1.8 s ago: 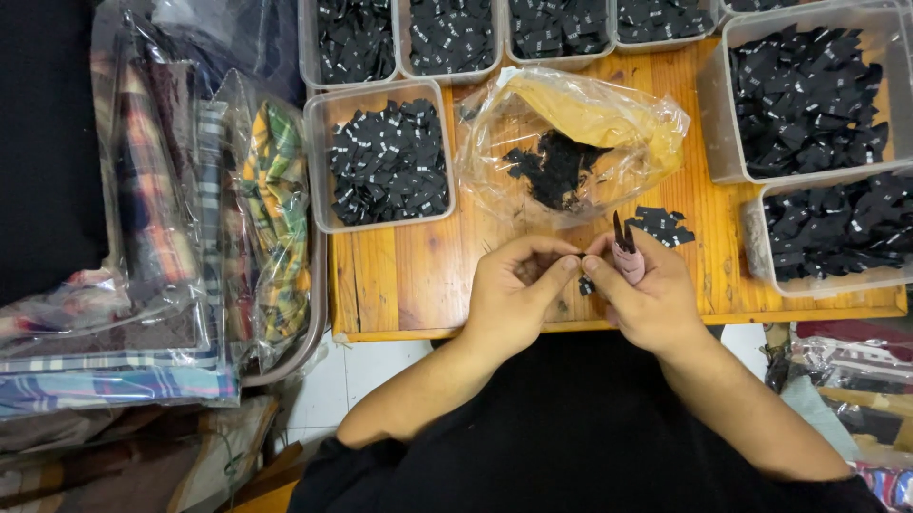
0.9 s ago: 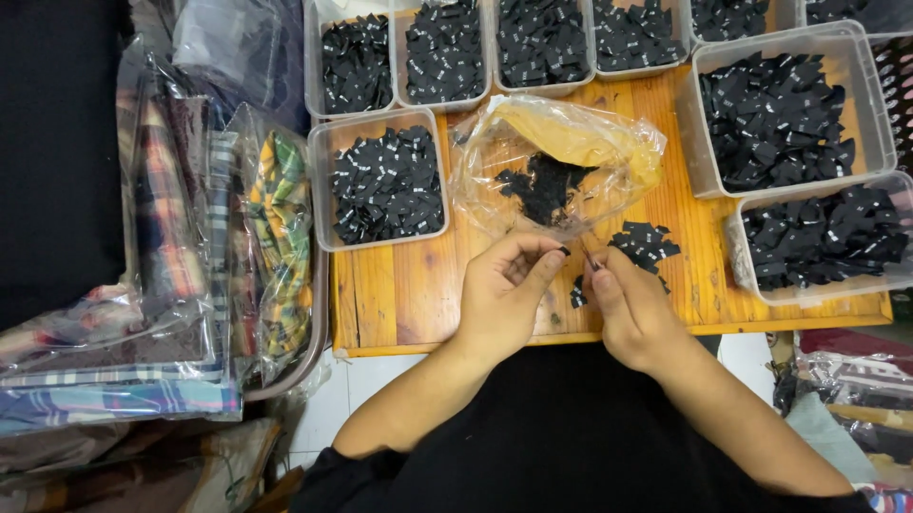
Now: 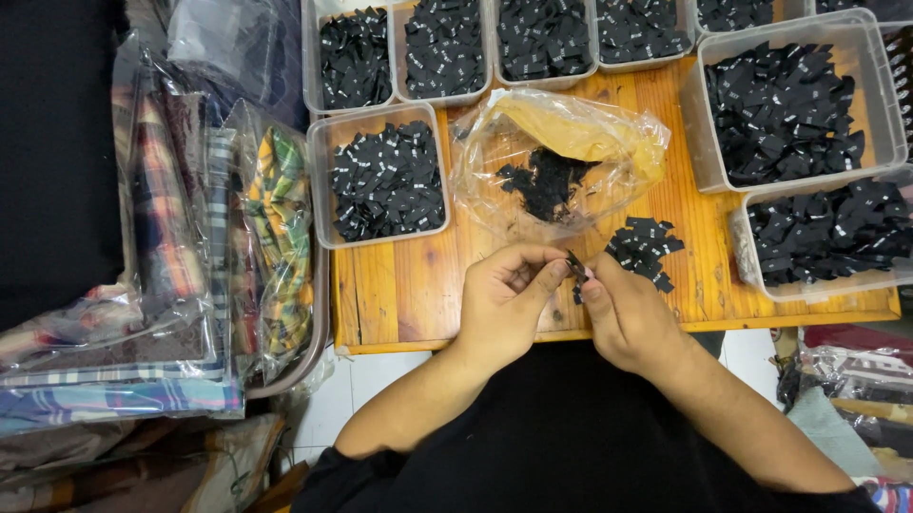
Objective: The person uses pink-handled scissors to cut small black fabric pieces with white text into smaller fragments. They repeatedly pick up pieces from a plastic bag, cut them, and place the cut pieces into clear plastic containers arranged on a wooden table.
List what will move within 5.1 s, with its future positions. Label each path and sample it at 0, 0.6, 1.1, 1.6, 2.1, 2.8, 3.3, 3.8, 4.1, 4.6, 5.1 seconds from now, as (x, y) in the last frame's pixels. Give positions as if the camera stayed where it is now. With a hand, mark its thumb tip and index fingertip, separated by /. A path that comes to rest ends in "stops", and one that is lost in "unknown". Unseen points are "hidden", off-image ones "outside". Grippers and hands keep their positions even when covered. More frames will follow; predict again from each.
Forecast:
pink-handled thread snips: (583, 272) (571, 242) (568, 219) (564, 220) (565, 214) (581, 213) stops
small black fabric label: (568, 259) (557, 228) (554, 205) (552, 207) (550, 204) (543, 193) (539, 194) (546, 199) stops
left hand: (562, 263)/(564, 253) (555, 230)/(554, 220) (551, 205)/(553, 201) (546, 207)/(547, 204) (540, 205)/(543, 199) (537, 201)/(542, 170) (538, 200)/(534, 172) (542, 201)/(540, 185) (550, 203)/(540, 198) (544, 201)/(546, 180) (548, 205)/(548, 185)
right hand: (591, 277)/(579, 288) (576, 238)/(566, 257) (578, 213)/(570, 241) (573, 217)/(569, 248) (570, 206)/(570, 244) (594, 205)/(589, 251) (600, 209)/(589, 255) (599, 213)/(584, 255) (597, 216)/(578, 250) (596, 218)/(578, 248) (589, 218)/(572, 237)

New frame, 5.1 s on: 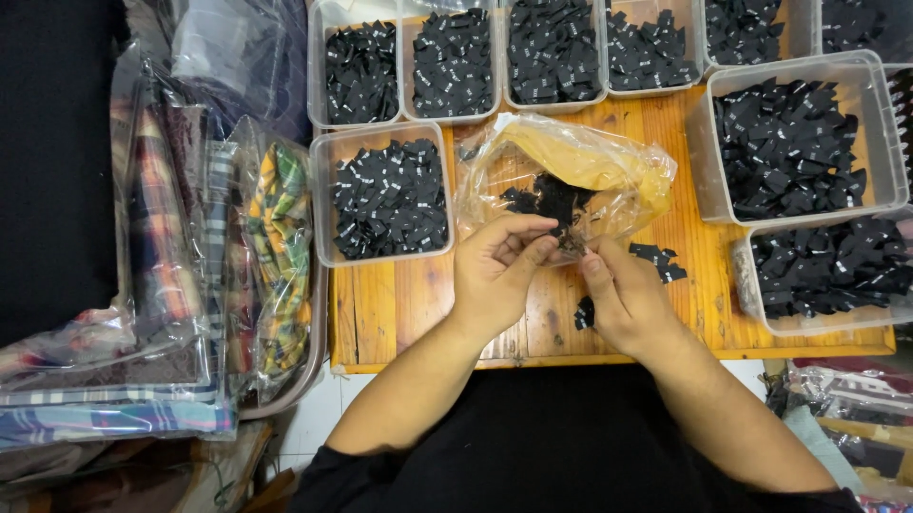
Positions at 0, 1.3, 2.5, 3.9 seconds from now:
small black fabric label: (556, 232) (560, 249) (556, 249) (538, 232)
left hand: (554, 236)/(555, 217) (561, 249)/(561, 241) (551, 247)/(555, 244) (532, 237)/(535, 216)
right hand: (595, 250)/(576, 266) (584, 253)/(575, 271) (579, 255)/(577, 279) (582, 255)/(599, 233)

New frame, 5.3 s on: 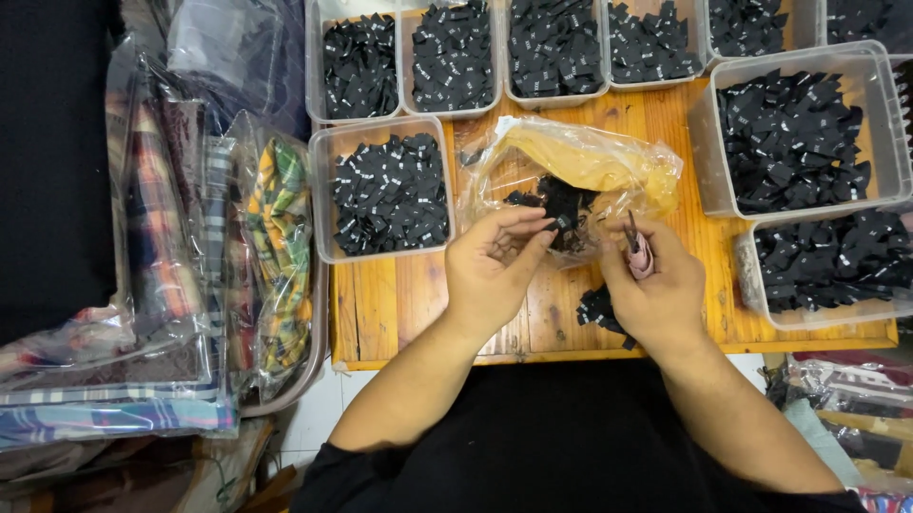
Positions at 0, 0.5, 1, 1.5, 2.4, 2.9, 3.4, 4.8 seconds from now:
pink-handled thread snips: (638, 249) (645, 251) (644, 252) (646, 261) (638, 269) (647, 269) (645, 290) (653, 304)
small black fabric label: (559, 224) (590, 252) (589, 258) (592, 259) hidden hidden hidden hidden
left hand: (549, 232)/(542, 208) (587, 263)/(586, 244) (583, 266)/(580, 258) (583, 270)/(579, 265) (450, 97)/(452, 91) (433, 105)/(442, 93) (600, 279)/(606, 275) (585, 322)/(585, 287)
right hand: (610, 237)/(612, 222) (600, 254)/(599, 248) (602, 257)/(598, 246) (605, 268)/(601, 253) (602, 272)/(598, 247) (610, 272)/(608, 245) (626, 299)/(627, 277) (621, 318)/(617, 298)

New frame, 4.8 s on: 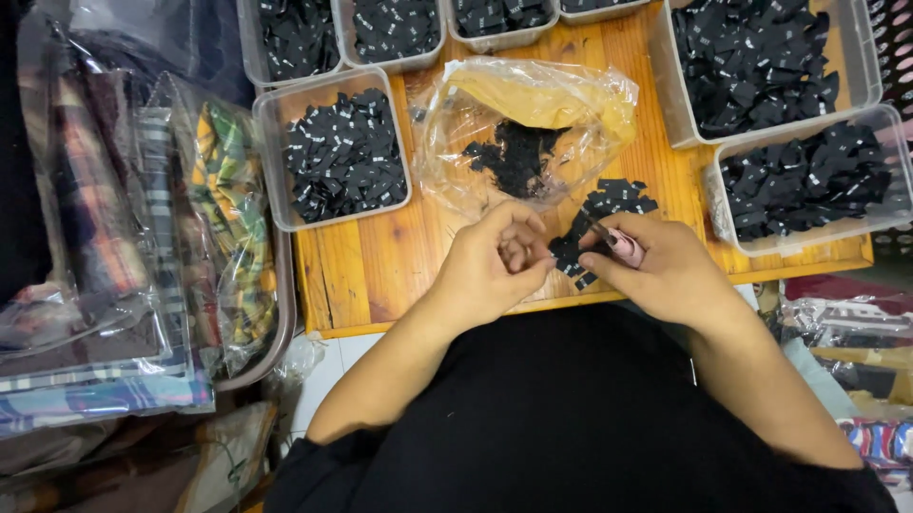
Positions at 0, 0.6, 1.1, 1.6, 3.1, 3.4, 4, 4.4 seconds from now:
pink-handled thread snips: (616, 242) (595, 228) (592, 232) (597, 216) (550, 204) (549, 205) (542, 207) (539, 206)
small black fabric label: hidden (552, 246) (541, 231) (543, 228) (533, 190) stops
left hand: (548, 267)/(545, 230) (545, 263)/(540, 222) (539, 239)/(539, 218) (536, 233)/(532, 207) (530, 194)/(531, 190) (529, 195)/(531, 193) (523, 197)/(527, 195) (519, 197)/(523, 195)
right hand: (585, 260)/(581, 241) (554, 247)/(553, 221) (542, 232)/(542, 220) (557, 230)/(554, 218) (560, 211)/(551, 228) (559, 209)/(554, 236) (548, 204)/(549, 231) (546, 198)/(552, 235)

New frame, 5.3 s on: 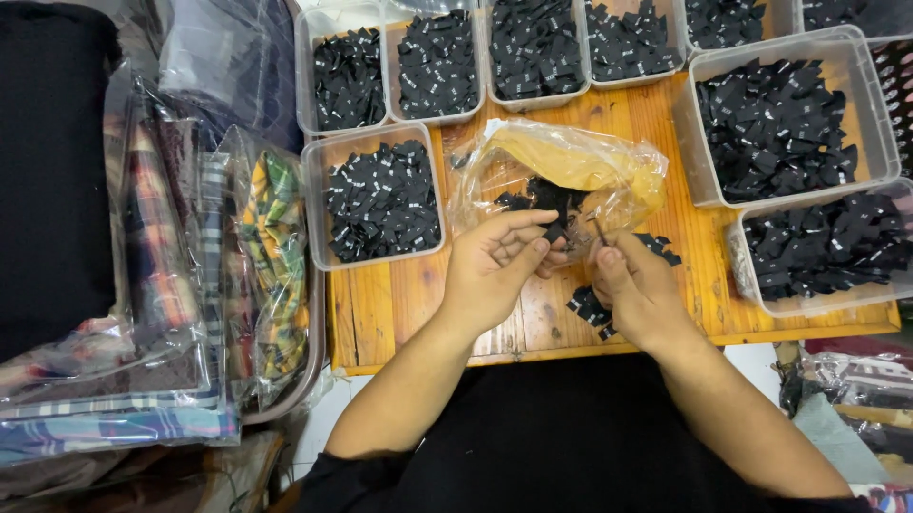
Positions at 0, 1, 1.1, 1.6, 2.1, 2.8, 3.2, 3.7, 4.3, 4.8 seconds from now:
pink-handled thread snips: (603, 242) (603, 263) (604, 263) (618, 260) (613, 262) (569, 270) (567, 271) (564, 268) (609, 247) (640, 252)
small black fabric label: (552, 231) (566, 264) (568, 265) (563, 262) (568, 270) (547, 254) (550, 258) (550, 257) (478, 230) hidden
left hand: (546, 242)/(554, 213) (563, 258)/(571, 241) (567, 263)/(574, 243) (548, 262)/(549, 248) (572, 275)/(574, 255) (541, 259)/(543, 247) (548, 261)/(549, 249) (547, 258)/(548, 248) (468, 239)/(477, 224) (401, 232)/(401, 219)
right hand: (609, 245)/(585, 267) (573, 275)/(573, 269) (575, 275)/(574, 270) (575, 272)/(577, 262) (580, 273)/(578, 265) (577, 272)/(568, 294) (577, 278)/(570, 293) (576, 272)/(567, 291) (621, 248)/(596, 278) (642, 255)/(628, 264)

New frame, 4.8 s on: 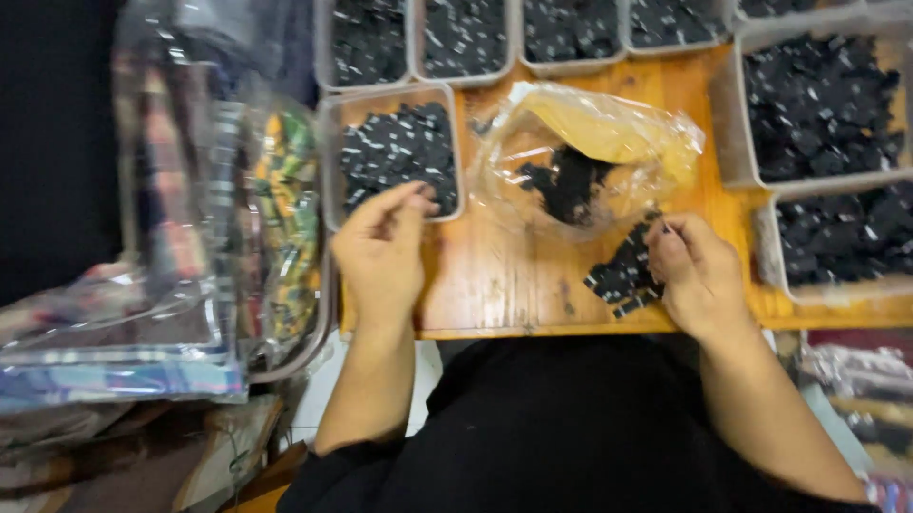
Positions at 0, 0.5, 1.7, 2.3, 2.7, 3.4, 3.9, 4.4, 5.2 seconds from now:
pink-handled thread snips: (666, 231) (653, 274) (674, 275) (699, 228) (705, 222) (629, 200) (683, 212) (668, 257) (635, 214)
short black label strip: hidden hidden (636, 236) (627, 205) (609, 179) (591, 172) (594, 167) (596, 164) (618, 191)
left hand: (419, 197)/(419, 183) (412, 183)/(398, 159) (631, 235)/(637, 228) (614, 208)/(622, 190) (597, 177)/(599, 164) (582, 178)/(592, 163) (582, 171)/(594, 153) (585, 167)/(601, 144) (610, 190)/(615, 184)
right hand: (669, 234)/(652, 244) (635, 277)/(632, 260) (632, 261)/(633, 247) (641, 220)/(646, 206) (663, 204)/(661, 194) (626, 215)/(635, 204) (642, 212)/(643, 200) (641, 263)/(648, 246) (641, 221)/(616, 238)

